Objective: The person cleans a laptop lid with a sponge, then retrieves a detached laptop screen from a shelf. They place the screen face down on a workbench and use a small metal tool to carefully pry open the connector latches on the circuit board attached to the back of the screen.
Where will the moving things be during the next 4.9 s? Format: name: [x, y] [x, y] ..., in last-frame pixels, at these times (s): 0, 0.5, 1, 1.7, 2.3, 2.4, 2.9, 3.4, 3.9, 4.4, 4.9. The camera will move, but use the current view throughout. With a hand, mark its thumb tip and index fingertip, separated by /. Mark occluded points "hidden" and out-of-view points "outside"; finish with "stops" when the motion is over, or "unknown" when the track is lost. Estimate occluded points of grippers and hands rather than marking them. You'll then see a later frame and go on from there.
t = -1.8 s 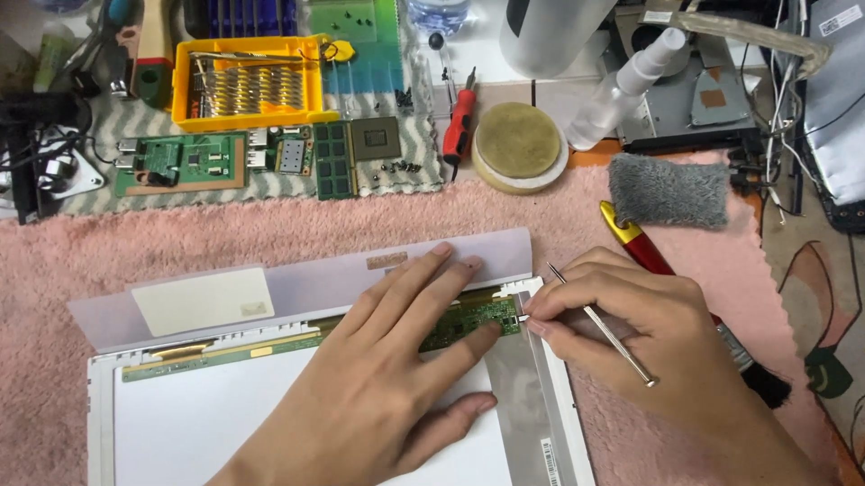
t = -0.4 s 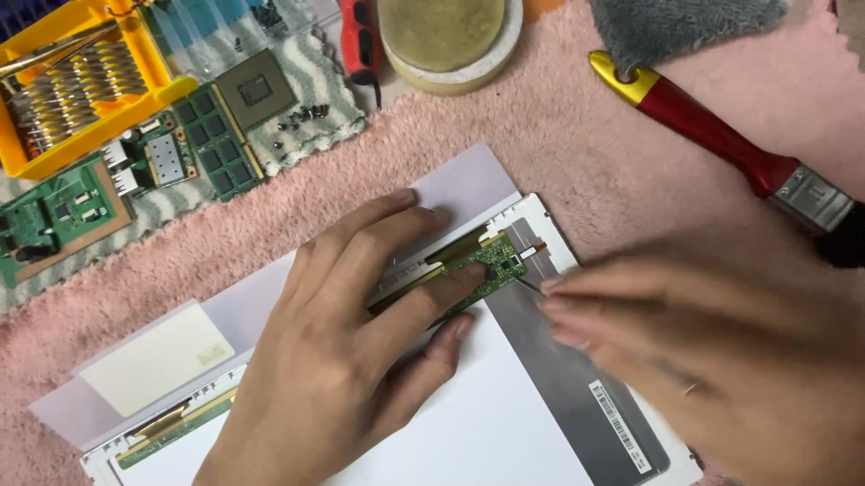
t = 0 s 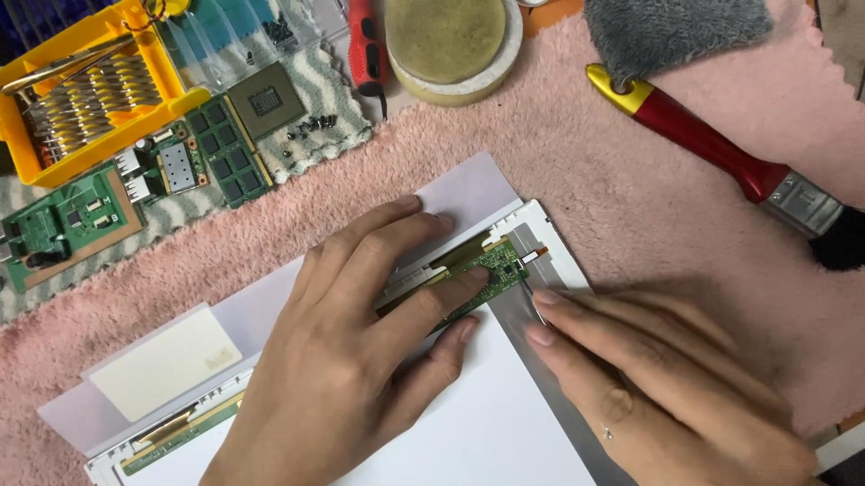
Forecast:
small silver precision screwdriver: [557, 343] [566, 343] [602, 357] [583, 328] [581, 306] [581, 308] [618, 290] [644, 318] [623, 309] [636, 308] [648, 299]
translucent plastic cover flap of the laptop screen: [277, 302] [278, 305] [255, 320] [254, 322] [254, 320] [254, 321] [266, 315] [263, 319] [263, 318] [260, 318] [241, 327]
left hand: [475, 327]/[476, 276] [476, 329]/[477, 279] [481, 339]/[494, 275] [477, 340]/[495, 277] [476, 337]/[494, 275] [478, 337]/[494, 277] [481, 340]/[505, 270] [477, 335]/[493, 271] [479, 340]/[495, 281] [476, 344]/[506, 275] [490, 350]/[491, 286]
right hand: [571, 356]/[525, 326] [577, 352]/[532, 326] [567, 320]/[555, 311] [555, 324]/[542, 319] [557, 305]/[539, 293] [559, 304]/[540, 290] [592, 285]/[576, 266] [605, 289]/[597, 277] [594, 284]/[571, 285] [611, 283]/[593, 287] [641, 294]/[632, 297]

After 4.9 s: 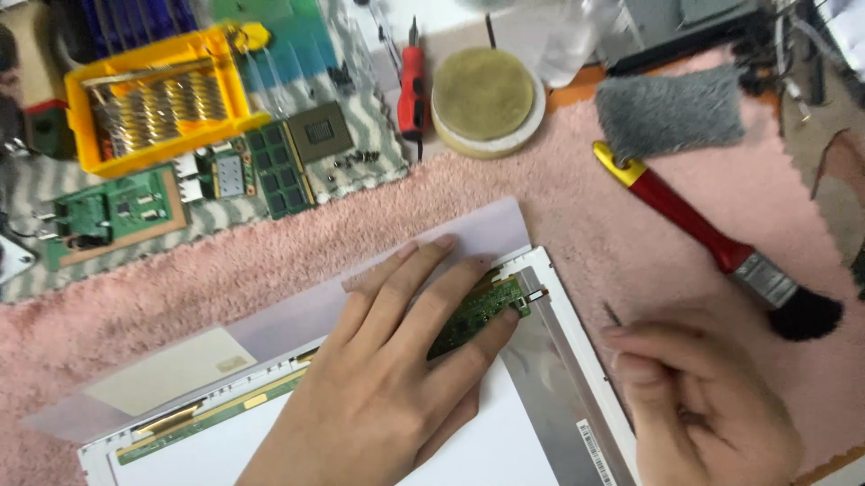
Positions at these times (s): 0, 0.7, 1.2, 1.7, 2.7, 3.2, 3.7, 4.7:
small silver precision screwdriver: [635, 346] [663, 240] [570, 203] [557, 217] [556, 218] [556, 221] [556, 220] [582, 198]
translucent plastic cover flap of the laptop screen: [281, 327] [271, 334] [262, 330] [275, 320] [271, 323] [271, 324] [271, 322] [278, 313]
left hand: [498, 375]/[506, 317] [473, 362]/[471, 331] [466, 358]/[455, 334] [474, 341]/[461, 324] [471, 342]/[458, 327] [470, 342]/[458, 325] [470, 343]/[458, 324] [476, 344]/[466, 319]
right hand: [630, 340]/[622, 342] [637, 259]/[619, 251] [540, 239]/[541, 194] [528, 259]/[524, 213] [531, 257]/[524, 213] [529, 258]/[526, 219] [528, 259]/[522, 220] [550, 222]/[589, 194]

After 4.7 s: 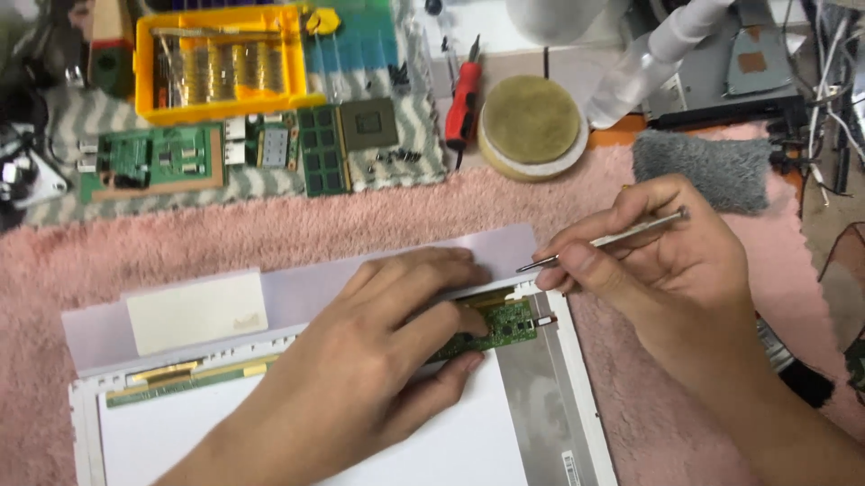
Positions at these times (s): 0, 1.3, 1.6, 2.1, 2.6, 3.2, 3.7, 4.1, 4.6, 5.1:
small silver precision screwdriver: [604, 240] [614, 289] [614, 295] [610, 299] [603, 301] [613, 303] [614, 304] [611, 304] stops
right hand: [569, 257]/[612, 238] [556, 301]/[591, 297] [557, 309]/[588, 301] [550, 312]/[580, 306] [547, 314]/[573, 309] [554, 316]/[581, 312] [559, 318]/[585, 319] [559, 319]/[584, 317] [558, 320]/[583, 317] [549, 323]/[574, 321]

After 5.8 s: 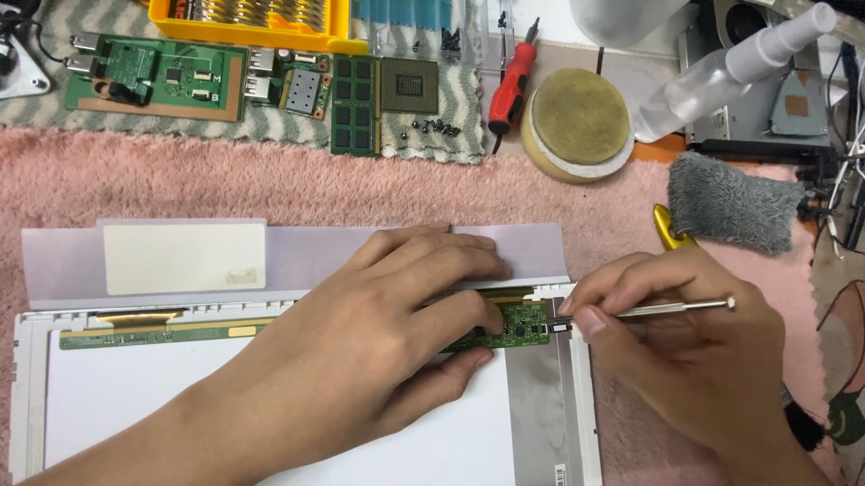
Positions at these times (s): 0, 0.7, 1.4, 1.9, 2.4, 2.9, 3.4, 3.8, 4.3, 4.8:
right hand: [580, 319]/[609, 312] [569, 319]/[597, 318] [567, 320]/[596, 319] [569, 320]/[591, 318] [569, 320]/[593, 318] [571, 324]/[594, 317] [571, 324]/[595, 325] [574, 324]/[593, 328] [575, 329]/[600, 327] [582, 325]/[618, 339]

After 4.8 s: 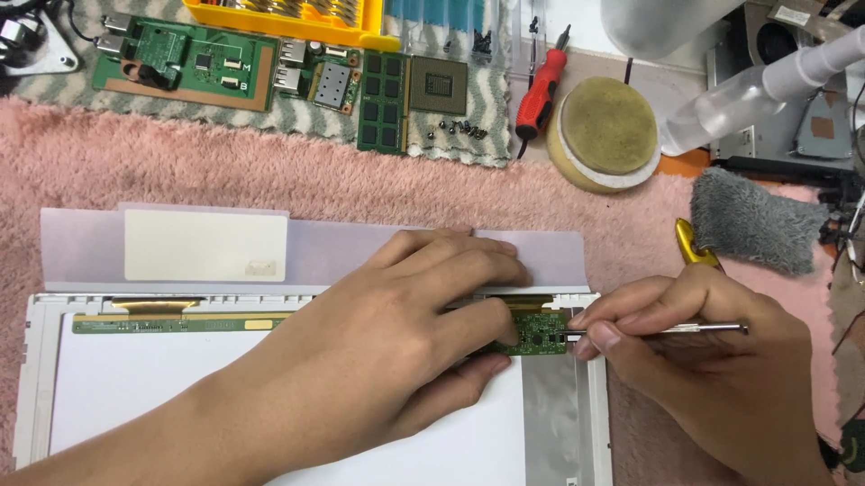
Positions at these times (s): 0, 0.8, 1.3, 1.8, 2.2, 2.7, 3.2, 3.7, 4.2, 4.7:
small silver precision screwdriver: [658, 329] [658, 330] [722, 290] [738, 311] [646, 380] [671, 363] [715, 364] [699, 363] [779, 324] [706, 296]
translucent plastic cover flap of the laptop screen: [315, 252] [322, 254] [340, 257] [371, 281] [348, 256] [331, 280] stops
left hand: [510, 361]/[501, 339] [516, 355]/[518, 331] [529, 366]/[536, 323] [520, 380]/[531, 370] [529, 377]/[534, 337] [566, 408]/[516, 424] [483, 372]/[489, 389] [501, 388]/[508, 383] [511, 387]/[460, 406] [541, 414]/[531, 360]
right hand: [602, 337]/[639, 353] [600, 333]/[634, 346] [668, 283]/[670, 272] [667, 312]/[649, 293] [654, 374]/[589, 363] [653, 357]/[586, 343] [654, 348]/[593, 345] [640, 345]/[585, 333] [705, 298]/[662, 272] [642, 301]/[609, 300]

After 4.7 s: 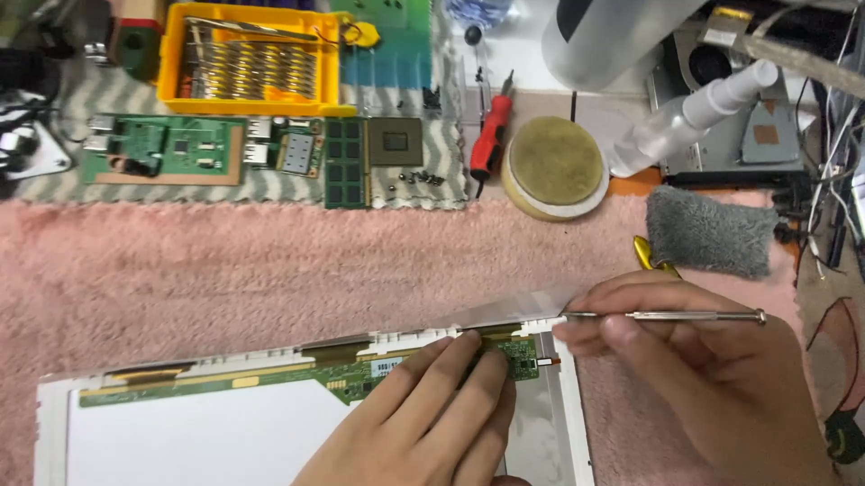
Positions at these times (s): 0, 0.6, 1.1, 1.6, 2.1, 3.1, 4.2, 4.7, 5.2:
small silver precision screwdriver: [662, 316] [616, 341] [610, 346] [614, 343] [614, 342] [622, 345] [620, 348] [619, 349] [616, 364]
translucent plastic cover flap of the laptop screen: [311, 342] [311, 342] [321, 307] [320, 308] [321, 311] [320, 312] [319, 314] stops
right hand: [605, 325]/[577, 325] [558, 355]/[573, 352] [552, 359]/[566, 360] [556, 354]/[570, 357] [554, 354]/[566, 356] [560, 359]/[576, 362] [555, 362]/[570, 365] [556, 366]/[569, 366] [562, 355]/[570, 355]

